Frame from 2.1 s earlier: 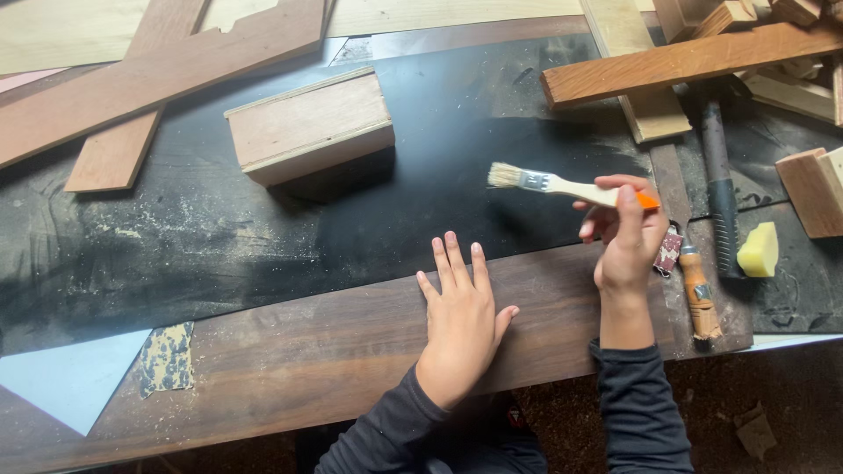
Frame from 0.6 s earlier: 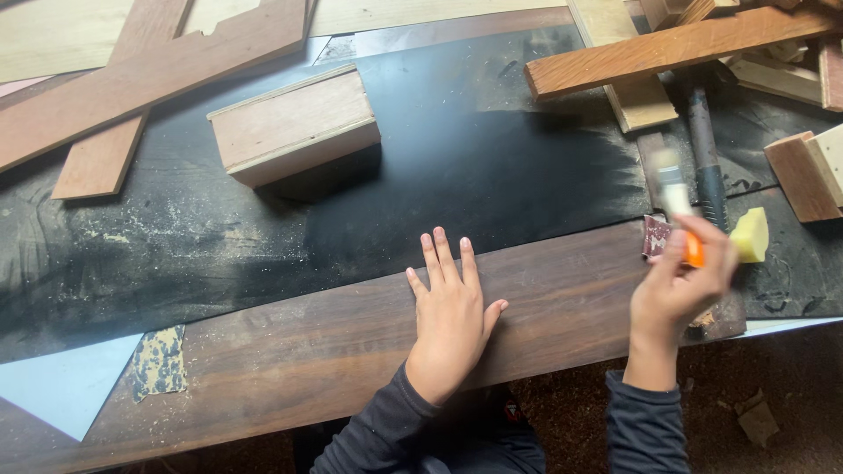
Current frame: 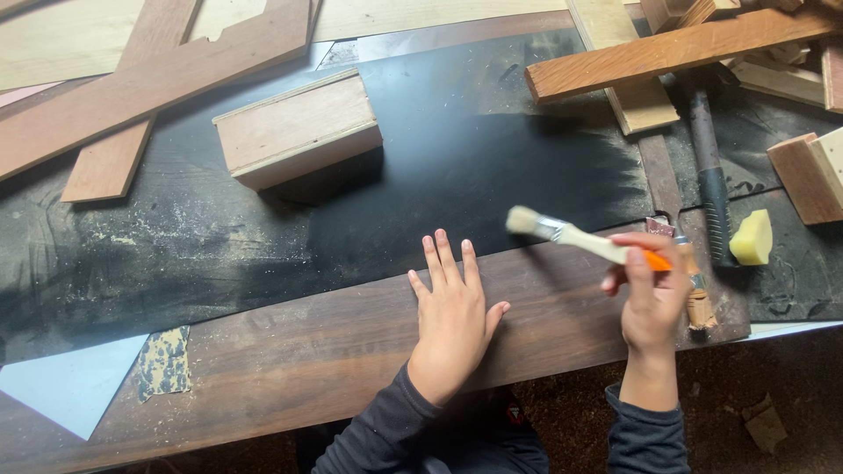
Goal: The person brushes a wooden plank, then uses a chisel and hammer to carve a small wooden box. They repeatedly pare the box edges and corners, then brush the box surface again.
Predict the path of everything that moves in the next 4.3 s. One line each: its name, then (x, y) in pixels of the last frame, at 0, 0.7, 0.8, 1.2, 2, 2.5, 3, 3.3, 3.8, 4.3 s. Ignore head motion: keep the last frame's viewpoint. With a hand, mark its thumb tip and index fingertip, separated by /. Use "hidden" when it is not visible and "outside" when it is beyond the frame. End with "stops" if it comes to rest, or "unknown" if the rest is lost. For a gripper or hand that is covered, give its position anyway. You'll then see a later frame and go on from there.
paintbrush with orange-tipped handle: (587, 241) (625, 229) (696, 230) (653, 247) (600, 268) (628, 240) (677, 231) (603, 258) (652, 242) (686, 243)
left hand: (507, 304)/(463, 243) (509, 305)/(465, 244) (509, 307)/(465, 244) (509, 307)/(466, 243) (510, 306)/(466, 245) (534, 320)/(493, 253) (554, 324)/(533, 252) stops
right hand: (633, 250)/(619, 242) (660, 247)/(662, 239) (712, 253)/(720, 239) (697, 261)/(685, 257) (650, 271)/(632, 277) (666, 258)/(658, 256) (683, 265)/(681, 257) (647, 273)/(633, 266) (678, 270)/(673, 260) (694, 268)/(691, 259)

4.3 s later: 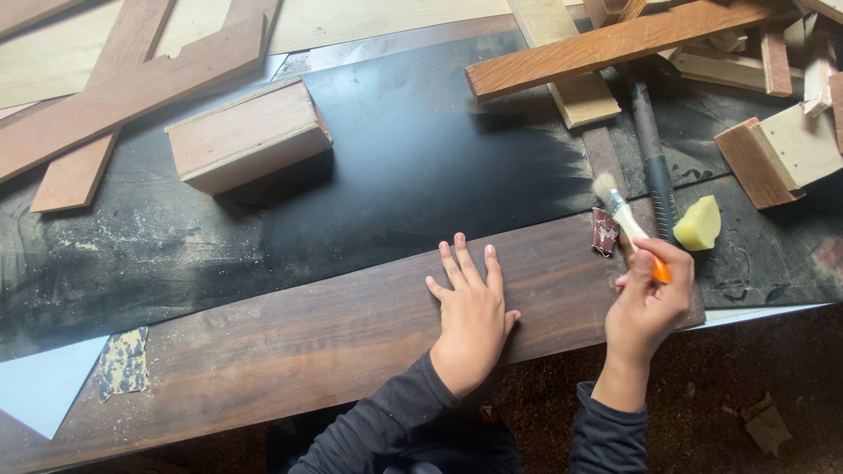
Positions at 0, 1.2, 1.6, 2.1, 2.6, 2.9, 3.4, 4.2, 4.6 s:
paintbrush with orange-tipped handle: (631, 228) (602, 227) (582, 230) (607, 224) (530, 249) (468, 256) (458, 264) (619, 325) (699, 306)
left hand: (514, 315)/(486, 246) (513, 314)/(486, 245) (513, 314)/(487, 245) (514, 313)/(489, 244) (498, 294)/(487, 283) (429, 285)/(420, 272) (438, 318)/(425, 293) (644, 421)/(647, 354) (738, 415)/(746, 348)
right hand: (638, 251)/(639, 243) (643, 258)/(631, 247) (618, 256)/(607, 247) (630, 247)/(627, 239) (581, 259)/(565, 258) (507, 261)/(497, 259) (490, 283)/(483, 277) (669, 368)/(660, 349) (754, 358)/(746, 335)

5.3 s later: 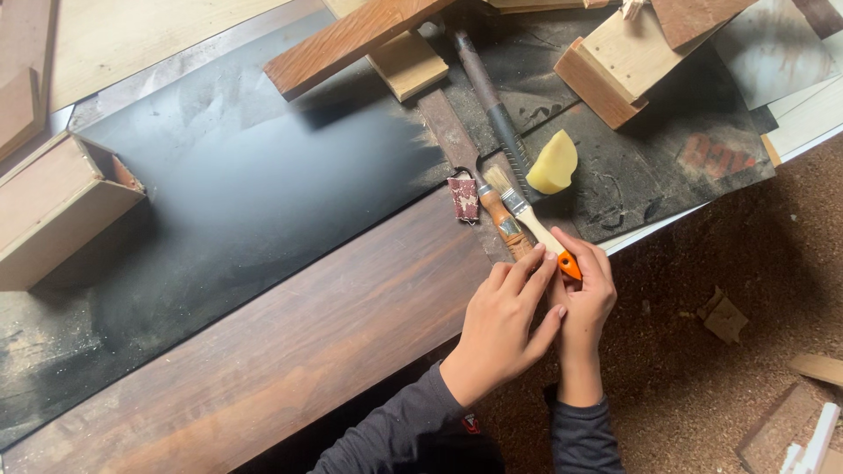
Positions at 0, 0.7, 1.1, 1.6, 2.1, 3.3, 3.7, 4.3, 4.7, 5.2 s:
paintbrush with orange-tipped handle: (533, 224) (498, 236) stops
small wooden box: (55, 213) (55, 213) (55, 213) (55, 213) (55, 213) (100, 245) (239, 308) (285, 332) (284, 334) (283, 350)
left hand: (558, 313)/(549, 255) (476, 317)/(459, 275) (335, 327)/(310, 296) (168, 363)/(146, 336) (24, 340)/outside outside (122, 383)/(122, 372) (181, 365)/(199, 377) (178, 366)/(196, 376) (168, 362)/(184, 366)
right hand: (552, 258)/(560, 230) (482, 270)/(474, 258) (343, 283)/(329, 277) (201, 312)/(179, 308) (130, 252)/(112, 234) (168, 215)/(170, 212) (303, 282)/(301, 274) (342, 312)/(341, 299) (344, 316)/(351, 297) (352, 346)/(358, 329)

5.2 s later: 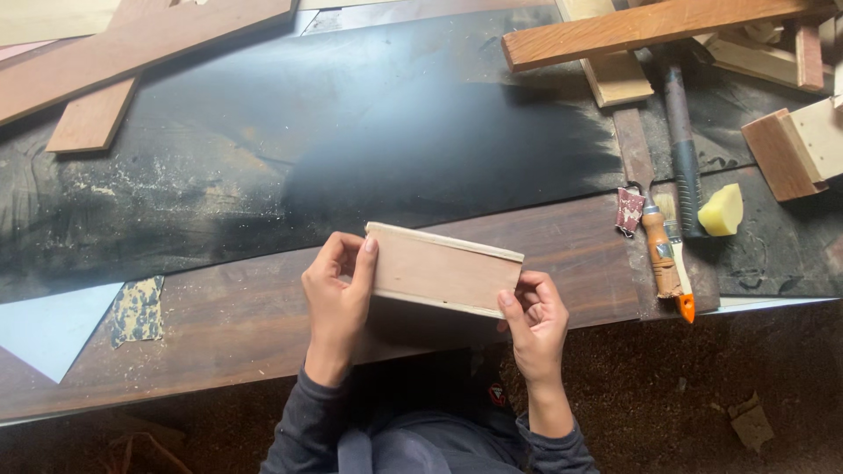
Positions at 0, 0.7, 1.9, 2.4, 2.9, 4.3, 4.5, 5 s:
small wooden box: (443, 271) (435, 250) (430, 237) (437, 249) stops
wooden-handled chisel: (648, 200) (648, 200) (648, 201) (678, 174) (668, 180) (654, 250) (654, 254) (635, 272)
left hand: (370, 240)/(370, 250) (433, 195)/(427, 167) (484, 277)/(476, 238) (484, 276)/(477, 241) (484, 275)/(477, 240) (695, 290)/(700, 241) (692, 281)/(695, 238) (687, 313)/(689, 262)
right hand: (504, 291)/(509, 279) (458, 323)/(450, 326) (655, 256)/(685, 246) (704, 220)/(727, 207) (682, 223)/(693, 205) (680, 311)/(687, 291) (677, 313)/(682, 294) (679, 342)/(687, 319)

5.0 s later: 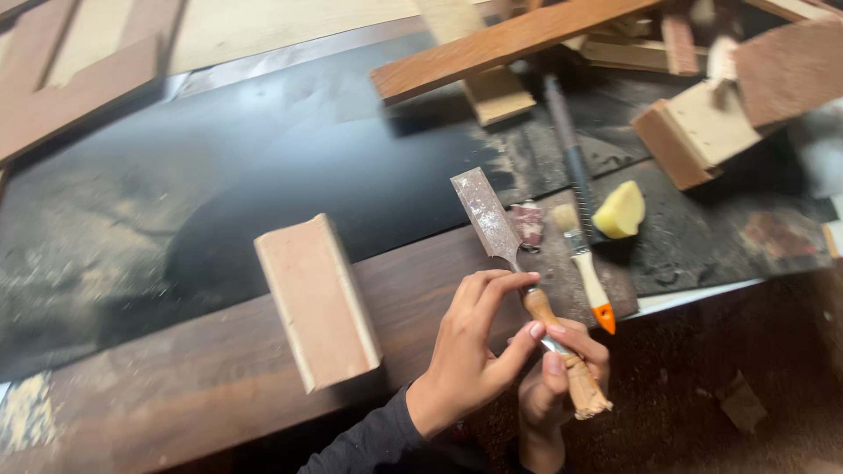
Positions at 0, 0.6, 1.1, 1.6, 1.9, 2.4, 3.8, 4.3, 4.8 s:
small wooden box: (317, 302) (317, 302) (317, 302) (297, 282) (294, 282) (296, 278) (277, 205) (251, 216) (258, 224)
wooden-handled chisel: (523, 280) (351, 347) (333, 359) (349, 388) (340, 394) (341, 385) (333, 316) (332, 319) (336, 323)
left hand: (537, 329)/(531, 276) (382, 385)/(348, 327) (346, 365)/(297, 312) (344, 355)/(301, 302) (342, 356)/(301, 302) (340, 353)/(302, 299) (323, 273)/(282, 243) (347, 317)/(307, 245) (377, 322)/(362, 268)
right hand: (553, 353)/(562, 327) (413, 385)/(427, 351) (367, 405)/(368, 380) (379, 459)/(388, 434) (369, 459)/(375, 436) (363, 448)/(370, 428) (364, 367)/(368, 356) (342, 367)/(359, 354) (348, 384)/(377, 328)

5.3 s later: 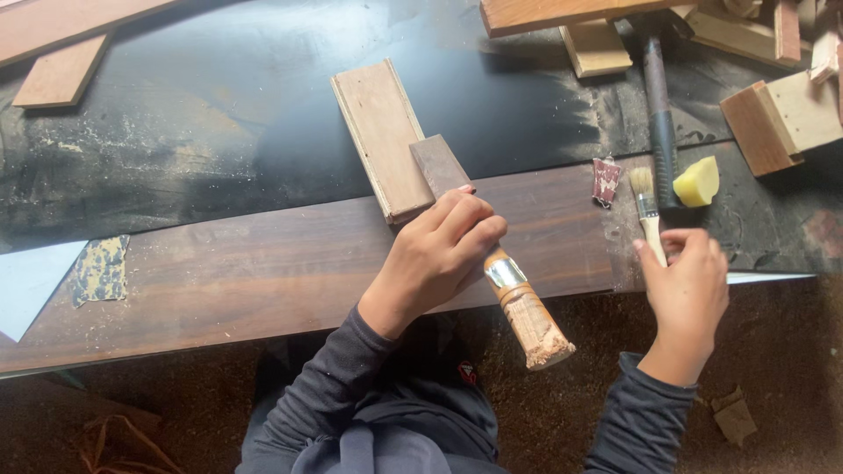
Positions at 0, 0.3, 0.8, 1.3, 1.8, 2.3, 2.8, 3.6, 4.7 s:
paintbrush with orange-tipped handle: (651, 229) (648, 233) (640, 246) stops
wooden-handled chisel: (485, 244) (488, 244) (490, 255) (502, 237) (490, 237) (489, 230) stops
claw hammer with black grip: (659, 105) (659, 105) (659, 105) (659, 105) (659, 105) (659, 105) (659, 105) (661, 124) (612, 261)
left hand: (497, 246)/(498, 225) (500, 249)/(502, 227) (518, 274)/(529, 246) (523, 264)/(555, 250) (508, 266)/(548, 251) (554, 252)/(577, 235) (634, 236)/(655, 193) (639, 249)/(655, 195) (589, 349)/(591, 297)
right hand: (639, 245)/(670, 241) (633, 245)/(662, 241) (537, 296)/(550, 258) (553, 321)/(563, 294) (523, 309)/(542, 286) (540, 293)/(556, 273) (662, 186)/(687, 159) (640, 175)/(666, 164) (565, 342)/(588, 323)

